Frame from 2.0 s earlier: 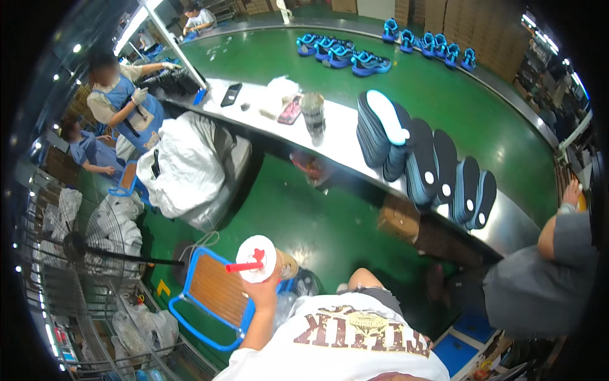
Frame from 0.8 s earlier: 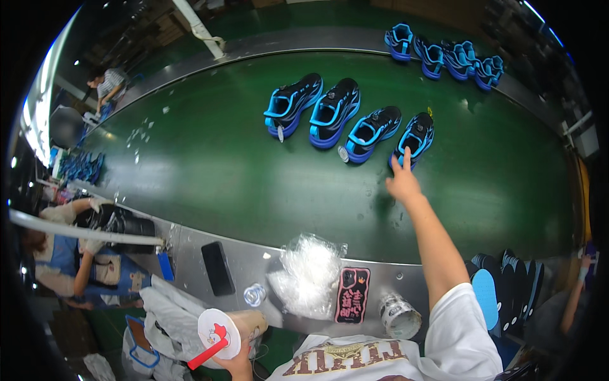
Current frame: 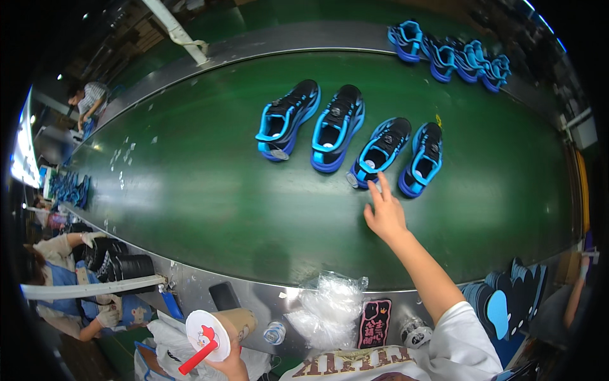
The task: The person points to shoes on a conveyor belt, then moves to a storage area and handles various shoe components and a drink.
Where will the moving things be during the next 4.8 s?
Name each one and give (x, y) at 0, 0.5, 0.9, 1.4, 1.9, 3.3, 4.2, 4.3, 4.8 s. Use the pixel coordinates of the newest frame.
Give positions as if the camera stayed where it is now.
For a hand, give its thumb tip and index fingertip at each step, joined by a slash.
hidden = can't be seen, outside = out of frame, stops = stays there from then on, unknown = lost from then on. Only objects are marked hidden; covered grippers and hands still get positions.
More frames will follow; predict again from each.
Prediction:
milk tea cup with red straw: (218, 332) (219, 330) (220, 339) (215, 348) outside outside outside outside outside
left hand: (227, 337)/(198, 333) (236, 333)/(194, 333) (230, 341)/(201, 343) (235, 362)/(200, 341) outside outside outside outside outside
right hand: (370, 208)/(369, 181) (329, 194)/(323, 161) (280, 169)/(274, 135) (300, 212)/(295, 190) unknown

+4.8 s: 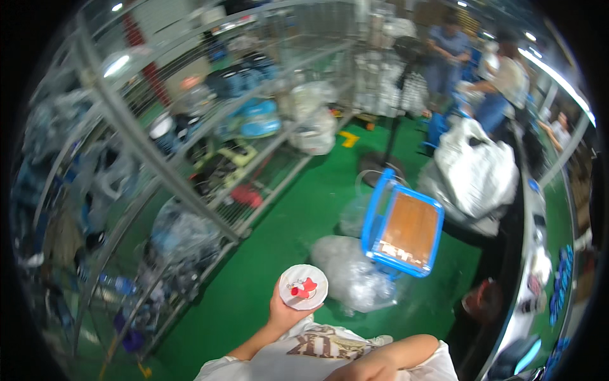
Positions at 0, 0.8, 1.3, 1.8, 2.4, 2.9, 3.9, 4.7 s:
milk tea cup with red straw: (304, 287) (258, 197) (299, 155) (320, 147) (353, 197) (352, 202) (316, 231) (275, 230)
left hand: (318, 306)/(294, 276) (261, 213)/(251, 186) (298, 159)/(299, 152) (315, 158)/(320, 138) (346, 206)/(357, 186) (345, 212)/(356, 198) (304, 230)/(326, 232) (273, 234)/(290, 234)
right hand: outside (348, 230)/(368, 224) (350, 238)/(355, 241) (353, 239)/(356, 245) (352, 233)/(363, 234) (358, 228)/(363, 230) (315, 248)/(325, 250) (257, 239)/(276, 238)

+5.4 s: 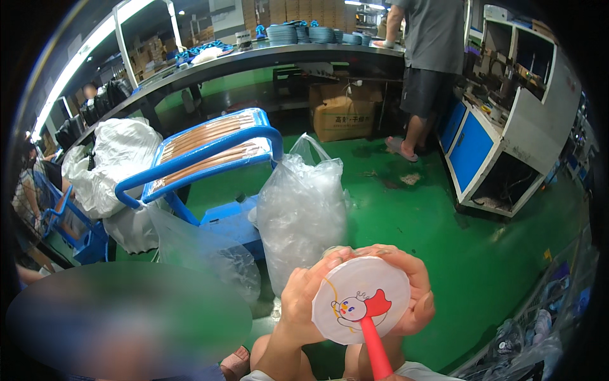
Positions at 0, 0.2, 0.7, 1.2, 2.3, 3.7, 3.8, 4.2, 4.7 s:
milk tea cup with red straw: (361, 299) (362, 299) (345, 296) (338, 296) (295, 248) (311, 223) (336, 215) (361, 200) (337, 215)
crumpled red wrapper: hidden hidden hidden hidden hidden (278, 264) (280, 258) (310, 256) hidden
left hand: (357, 305)/(332, 256) (362, 310)/(335, 255) (349, 302)/(316, 254) (343, 301)/(308, 256) (326, 276)/(272, 223) (265, 241)/(266, 220) (264, 231)/(272, 234) (297, 231)/(305, 236) (386, 314)/(386, 313)
right hand: (438, 294)/(382, 259) (436, 297)/(382, 256) (423, 336)/(431, 282) (343, 377)/(348, 357) (360, 340)/(365, 349) (302, 266)/(318, 219) (315, 255)/(337, 210) (342, 246)/(368, 197) (317, 270)/(342, 210)

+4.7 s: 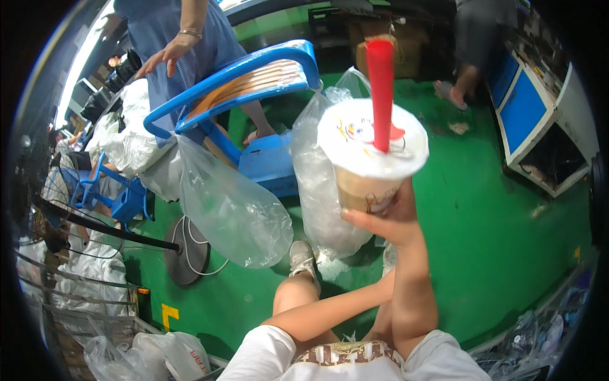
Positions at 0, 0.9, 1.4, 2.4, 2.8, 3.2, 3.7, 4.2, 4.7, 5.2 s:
milk tea cup with red straw: (373, 155) (391, 258) (383, 209) (367, 167) (340, 196) (360, 230) (363, 241) (374, 248) (367, 252) (365, 252)
left hand: (417, 273)/(418, 272) (417, 290)/(420, 280) (356, 206)/(368, 196) (340, 172)/(372, 163) (314, 195)/(346, 182) (320, 201)/(342, 190) (329, 201)/(352, 192) (329, 204)/(353, 195) stops
right hand: (346, 220)/(380, 151) (363, 292)/(367, 210) (383, 274)/(369, 194) (354, 232)/(368, 164) (405, 173)/(367, 156) (373, 172)/(354, 176) (360, 180)/(353, 179) (356, 182)/(349, 181) stops

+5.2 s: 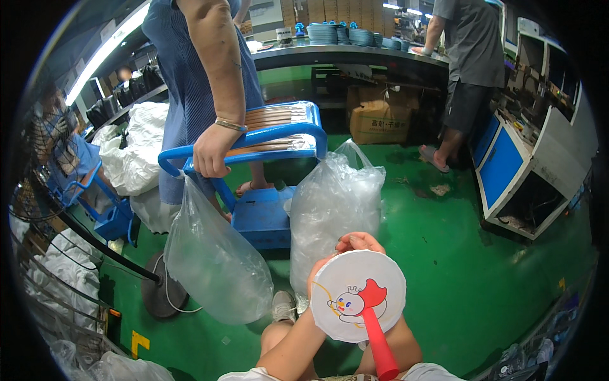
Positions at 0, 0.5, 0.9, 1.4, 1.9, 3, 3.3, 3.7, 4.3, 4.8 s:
milk tea cup with red straw: (358, 295) (359, 298) (360, 300) (360, 300) (360, 301) (362, 307) stops
left hand: (330, 253)/(353, 247) (331, 254)/(354, 249) (329, 259)/(351, 254) (337, 257)/(354, 253) (334, 259)/(346, 256) (334, 257)/(352, 260) (333, 255)/(349, 260) (332, 256)/(345, 263) (337, 257)/(347, 266) (337, 256)/(350, 262)
right hand: (353, 238)/(345, 239) (352, 239)/(345, 240) (351, 240)/(344, 240) (351, 241)/(345, 239) (353, 240)/(346, 240) (349, 252)/(345, 246) (347, 252)/(343, 248) (347, 253)/(343, 248) (347, 255)/(344, 252) (348, 254)/(344, 253)

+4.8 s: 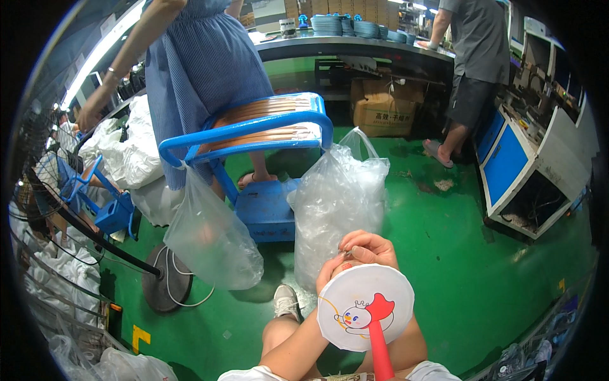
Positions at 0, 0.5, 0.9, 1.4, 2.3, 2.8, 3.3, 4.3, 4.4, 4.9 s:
milk tea cup with red straw: (365, 307) (366, 295) (349, 265) (344, 256) (341, 252) stops
left hand: (342, 252)/(355, 259) (342, 242)/(361, 241) (321, 253)/(337, 247) (319, 255)/(343, 246) (319, 253)/(343, 246) (318, 252)/(342, 246) (317, 255)/(342, 246) (319, 254)/(343, 247) (319, 254)/(343, 247) (327, 253)/(343, 251)
right hand: (353, 250)/(348, 249) (350, 243)/(342, 247) (349, 240)/(339, 236) (351, 239)/(344, 233) stops

